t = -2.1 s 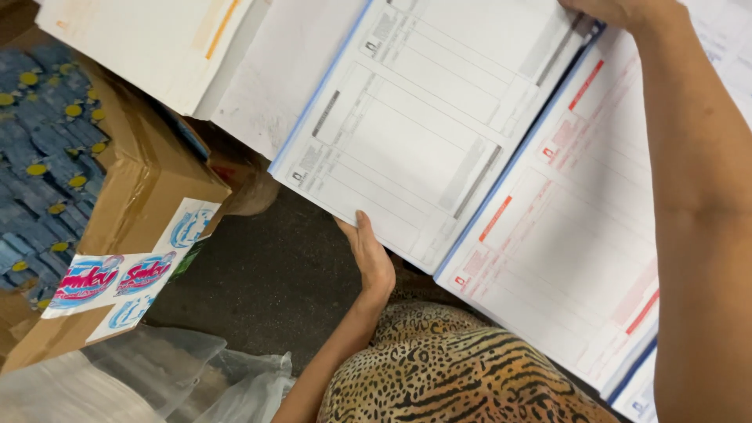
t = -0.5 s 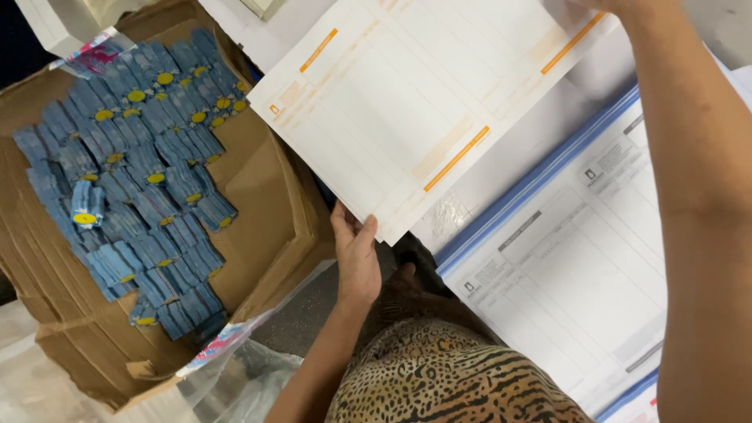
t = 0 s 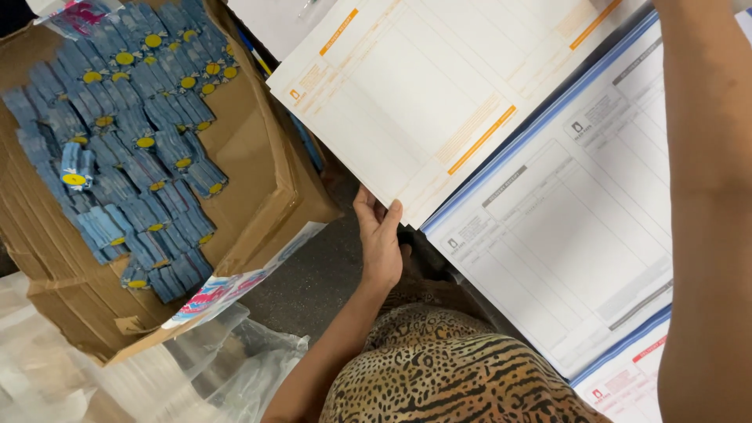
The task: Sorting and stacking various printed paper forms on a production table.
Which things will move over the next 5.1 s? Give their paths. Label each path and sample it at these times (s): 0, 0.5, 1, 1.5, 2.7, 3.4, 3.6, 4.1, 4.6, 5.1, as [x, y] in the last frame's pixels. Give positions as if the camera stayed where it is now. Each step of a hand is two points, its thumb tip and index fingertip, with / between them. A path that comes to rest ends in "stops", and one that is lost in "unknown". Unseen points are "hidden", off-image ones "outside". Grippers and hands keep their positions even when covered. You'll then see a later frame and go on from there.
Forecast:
stack of orange-printed forms: [441, 76] [431, 93] [528, 201] stops
set of forms with orange top sheet: hidden hidden hidden [416, 129] [652, 316] outside outside outside outside outside
set of forms with orange top sheet: hidden hidden hidden hidden [488, 75] [639, 321] [634, 305] [657, 327] [714, 395] [740, 400]
left hand: [396, 202]/[373, 180] [392, 193]/[365, 175] [356, 191]/[336, 160] [349, 176]/[357, 146] [336, 187]/[340, 190] [561, 382]/[571, 374] [560, 367]/[553, 353] [587, 354]/[608, 337] outside outside

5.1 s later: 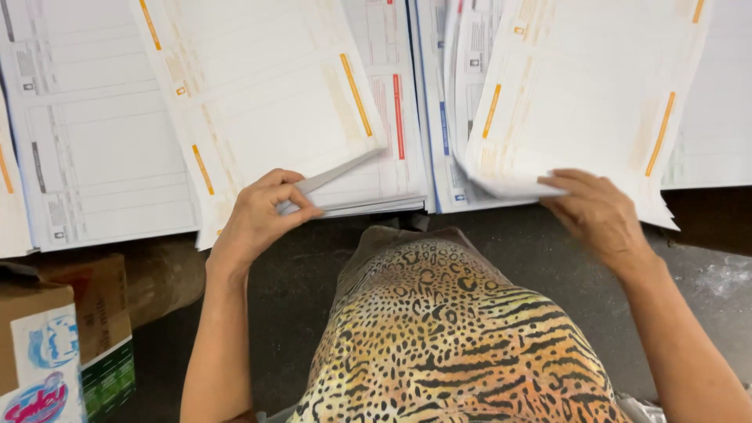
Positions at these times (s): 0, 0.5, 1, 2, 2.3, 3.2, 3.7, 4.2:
set of forms with orange top sheet: [582, 94] [559, 77] [750, 30] [671, 43] [564, 64] [511, 29] [546, 38] outside
set of forms with orange top sheet: [259, 88] [223, 72] [299, 105] [296, 83] [298, 101] [316, 74] [331, 53] hidden
left hand: [317, 210]/[308, 203] [225, 164]/[208, 146] [388, 228]/[393, 199] [293, 172]/[286, 167] [349, 193]/[337, 189] [399, 197]/[391, 198] [423, 148]/[423, 139] [421, 149]/[428, 113]
right hand: [548, 202]/[547, 193] [588, 139]/[590, 127] [671, 134]/[632, 96] [681, 71]/[683, 47] [495, 14]/[470, 2] [414, 145]/[415, 133] [460, 158]/[455, 145] [677, 38]/outside

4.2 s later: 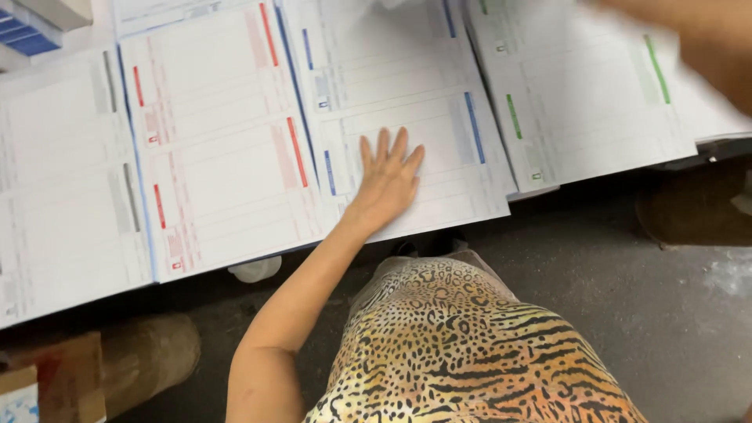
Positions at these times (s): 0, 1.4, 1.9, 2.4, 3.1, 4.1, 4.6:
set of forms with orange top sheet: [435, 18] hidden [523, 27] outside outside outside [658, 102]
left hand: [416, 179]/[419, 146] [350, 54]/[226, 40] [359, 51]/[325, 3] [354, 32]/outside [353, 99]/[338, 71] [340, 112]/[327, 89] [329, 134]/[301, 101]

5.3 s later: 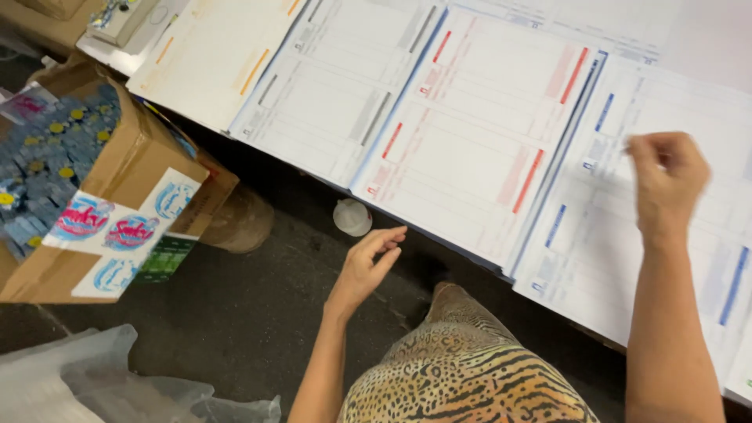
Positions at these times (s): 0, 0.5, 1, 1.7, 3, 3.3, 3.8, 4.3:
set of forms with orange top sheet: hidden hidden hidden hidden [283, 68] [286, 69] [431, 140] [451, 158]
left hand: [397, 250]/[403, 227] [373, 220]/[386, 201] [342, 188]/[357, 175] [330, 175]/[343, 161] [190, 123]/[192, 121] [242, 142]/[249, 112] [240, 113]/[239, 110] [267, 96]/[283, 78]
right hand: [636, 142]/[640, 146] [408, 27]/[402, 11] outside outside [262, 122]/[272, 121] [304, 54]/[308, 41] [354, 216]/[366, 199] [386, 220]/[401, 221]

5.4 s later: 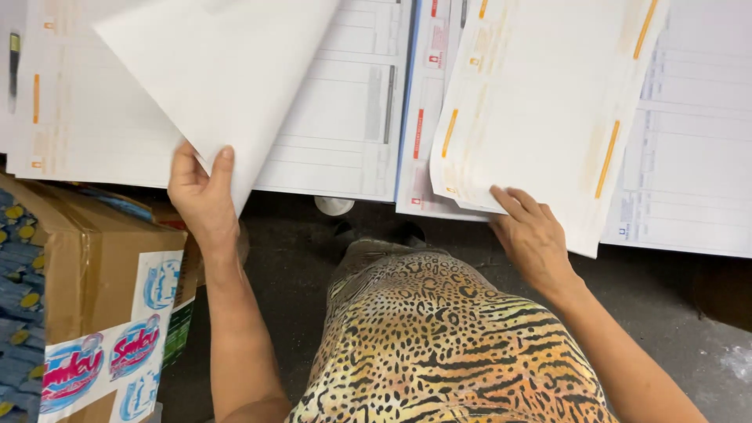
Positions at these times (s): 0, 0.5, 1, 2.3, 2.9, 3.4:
set of forms with orange top sheet: [541, 100] [502, 103] outside outside outside outside
set of forms with orange top sheet: [223, 71] [299, 61] [461, 84] [593, 88] [586, 86] [571, 40]
left hand: [236, 150]/[201, 137] [360, 144]/[383, 117] [461, 209]/[466, 202] [610, 205]/[611, 198] [586, 194]/[565, 187] [536, 150]/[520, 149]
right hand: [492, 227]/[505, 220] [522, 179]/[525, 168] outside/[743, 174] outside outside outside

